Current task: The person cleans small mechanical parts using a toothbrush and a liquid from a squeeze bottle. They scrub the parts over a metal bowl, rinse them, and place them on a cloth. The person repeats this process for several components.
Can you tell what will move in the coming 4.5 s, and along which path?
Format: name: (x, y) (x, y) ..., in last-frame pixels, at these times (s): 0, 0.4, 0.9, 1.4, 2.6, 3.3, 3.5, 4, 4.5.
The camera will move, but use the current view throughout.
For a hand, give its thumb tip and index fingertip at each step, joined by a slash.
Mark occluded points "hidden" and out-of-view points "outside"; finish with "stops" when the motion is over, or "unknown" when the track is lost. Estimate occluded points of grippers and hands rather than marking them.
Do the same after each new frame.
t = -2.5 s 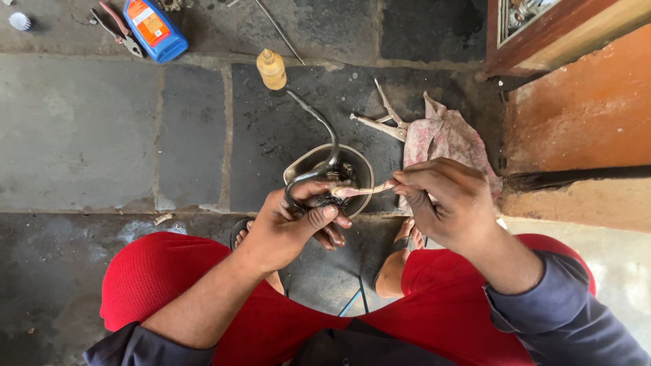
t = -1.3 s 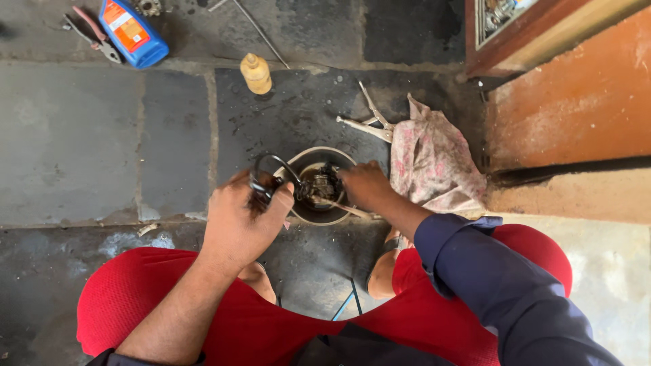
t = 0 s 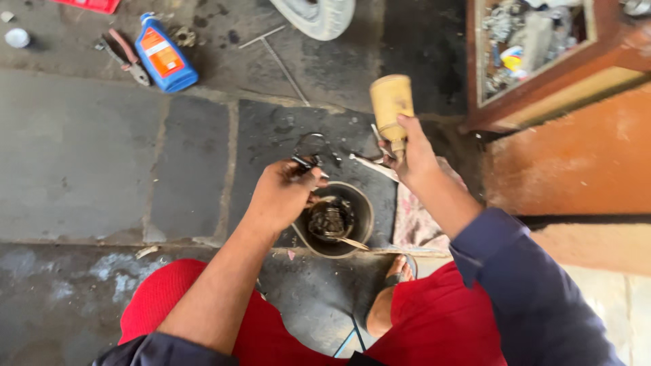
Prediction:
yellow squeeze bottle: (393, 110) (509, 211) (540, 224) (512, 212) (531, 212) (537, 181) (547, 174) (571, 167) (568, 171)
black part with curved hose: (308, 159) (354, 192) (360, 200) (359, 198) (351, 202) (360, 219) stops
left hand: (317, 170)/(319, 174) (353, 188)/(358, 193) (372, 209)/(370, 205) (373, 207)/(369, 203) (357, 206)/(355, 198) (344, 211)/(360, 205) (346, 209)/(365, 205) stops
right hand: (395, 117)/(387, 119) (430, 223)/(458, 184) (451, 248)/(490, 199) (442, 241)/(472, 194) (452, 242)/(496, 196) (457, 205)/(485, 166) (471, 193)/(490, 159) (490, 181)/(503, 154) (490, 184)/(498, 156)

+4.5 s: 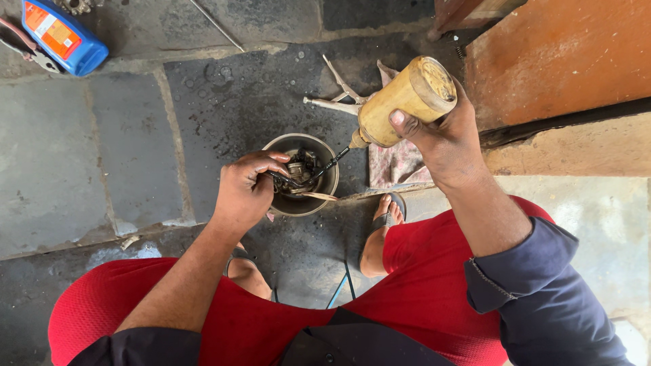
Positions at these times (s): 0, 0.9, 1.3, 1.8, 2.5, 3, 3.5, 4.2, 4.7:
yellow squeeze bottle: (405, 104) (409, 106) (409, 105) (406, 110) (373, 133) (375, 136) (377, 138) (356, 172) (362, 184)
black part with curved hose: (286, 180) (288, 191) (287, 192) (289, 203) (271, 190) (277, 195) (281, 195) (276, 192) (297, 205)
left hand: (262, 174)/(282, 171) (259, 177)/(284, 173) (259, 177)/(283, 173) (259, 181)/(283, 176) (265, 175)/(267, 175) (256, 174)/(263, 172) (266, 171)/(268, 165) (283, 178)/(282, 177) (278, 166)/(287, 181)
right hand: (394, 119)/(408, 79) (395, 118)/(403, 78) (396, 117)/(403, 82) (399, 119)/(402, 90) (360, 155)/(378, 106) (363, 157)/(383, 107) (364, 159)/(385, 106) (338, 208)/(364, 142) (340, 222)/(373, 156)

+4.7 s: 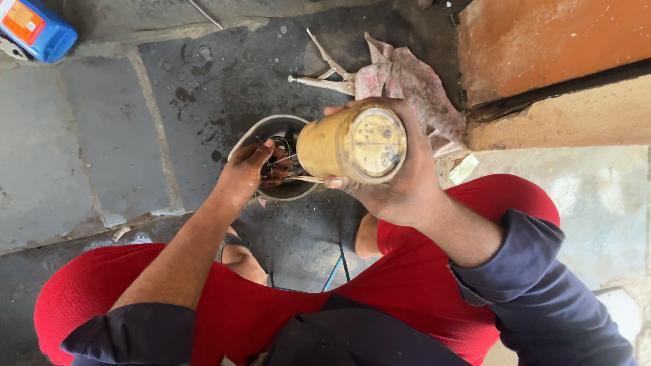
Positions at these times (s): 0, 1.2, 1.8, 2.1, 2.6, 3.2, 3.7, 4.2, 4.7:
yellow squeeze bottle: (349, 145) (432, 77) (532, 37) (552, 40) (520, 44) (507, 50) (521, 40) (492, 40) (472, 51)
black part with curved hose: (271, 166) hidden (393, 81) (446, 122) (433, 145) (406, 154) (426, 131) (403, 113) (403, 113)
left hand: (269, 141)/(281, 157) (37, 138)/(32, 126) (350, 121)/(357, 99) (383, 151)/(399, 129) (278, 187)/(279, 179) (392, 176)/(385, 166) (418, 143)/(413, 137) (294, 132)/(278, 129) (294, 126)/(281, 127)
right hand: (327, 190)/(360, 113) (451, 78)/(444, 57) (588, 27)/(520, 24) (609, 27)/(537, 31) (583, 32)/(499, 28) (572, 31)/(487, 38) (587, 22)/(495, 30) (551, 26)/(475, 29) (524, 34)/(457, 39)

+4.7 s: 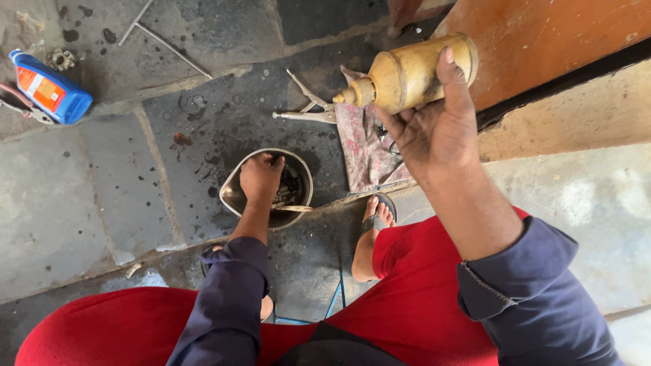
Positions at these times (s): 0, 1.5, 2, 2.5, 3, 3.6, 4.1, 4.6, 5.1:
yellow squeeze bottle: (415, 74) (204, 205) (234, 172) (252, 153) (319, 160) (298, 162) stops
worn pink and white toothbrush: (291, 208) (291, 208) (291, 208) (291, 208) (291, 208) (302, 195) (314, 182) (270, 191) (266, 189)
small black plastic component: (277, 166) (263, 182) (266, 181) (254, 176) (233, 191) (236, 190) (233, 184) (251, 189) (240, 193)
left hand: (285, 156)/(274, 158) (241, 154)/(259, 164) (240, 153)/(265, 165) (261, 160)/(265, 165) (248, 173)/(253, 187) (237, 173)/(248, 185) (209, 159)/(241, 181) (222, 161)/(260, 182) (202, 162)/(246, 179)
right hand: (454, 55)/(408, 64) (266, 195)/(291, 137) (274, 170)/(298, 121) (279, 149)/(306, 112) (316, 144)/(334, 156) (293, 207)/(295, 208) (341, 186)/(333, 181) (314, 198)/(285, 184) (314, 193)/(281, 178)

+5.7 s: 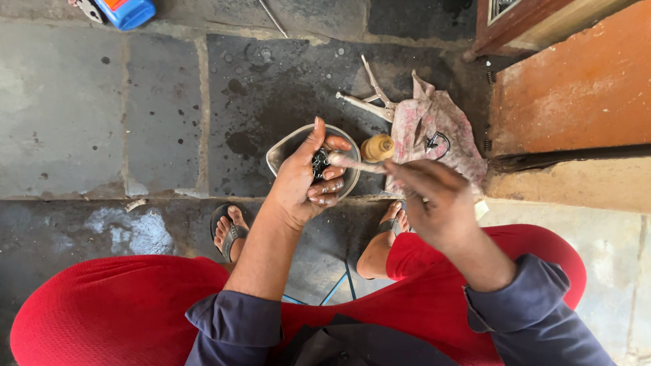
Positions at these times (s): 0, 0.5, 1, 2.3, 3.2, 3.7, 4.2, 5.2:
worn pink and white toothbrush: (374, 169) (386, 159) (373, 182) (388, 161) (363, 187) (371, 188) (376, 181) (374, 191)
small black plastic component: (320, 164) (322, 165) (325, 172) (326, 171) (327, 170) (334, 175) (330, 173) (324, 177)
left hand: (311, 123)/(342, 150) (313, 120)/(345, 153) (321, 121)/(366, 155) (305, 120)/(361, 151) (311, 117)/(325, 160) (327, 119)/(336, 162) (319, 123)/(333, 159) (303, 121)/(325, 158)
right hand: (404, 181)/(388, 162) (405, 176)/(395, 159) (390, 194)/(381, 180) (412, 175)/(400, 160) (392, 188)/(380, 178) (403, 182)/(399, 178) (400, 182)/(397, 173) (391, 205)/(378, 208)

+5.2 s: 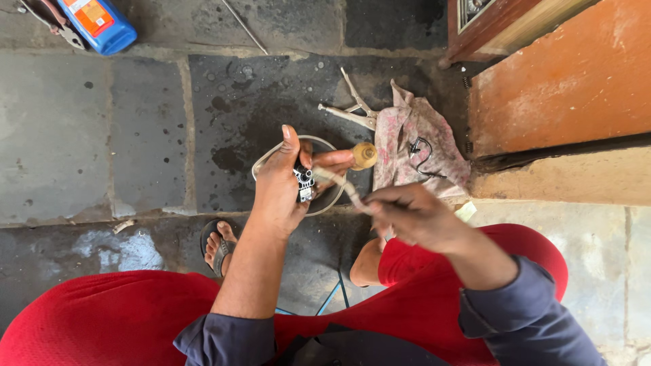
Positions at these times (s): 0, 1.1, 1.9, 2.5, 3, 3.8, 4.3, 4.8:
worn pink and white toothbrush: (353, 194) (353, 212) (350, 230) (337, 249) (362, 216) (364, 211) (368, 217) (364, 221)
small black plastic component: (304, 183) (335, 190) (338, 195) (336, 195) (315, 194) (313, 192) (304, 193) (318, 216)
left hand: (280, 129)/(304, 165) (320, 146)/(340, 185) (328, 154)/(342, 194) (324, 154)/(339, 189) (296, 137)/(317, 176) (278, 140)/(305, 171) (254, 138)/(307, 167) (278, 177)/(332, 205)
right hand: (373, 208)/(362, 212) (388, 223)/(345, 193) (373, 234)/(343, 200) (360, 249)/(340, 201) (385, 217)/(369, 199) (394, 205)/(389, 202) (381, 221)/(384, 211) (381, 222)/(381, 212)

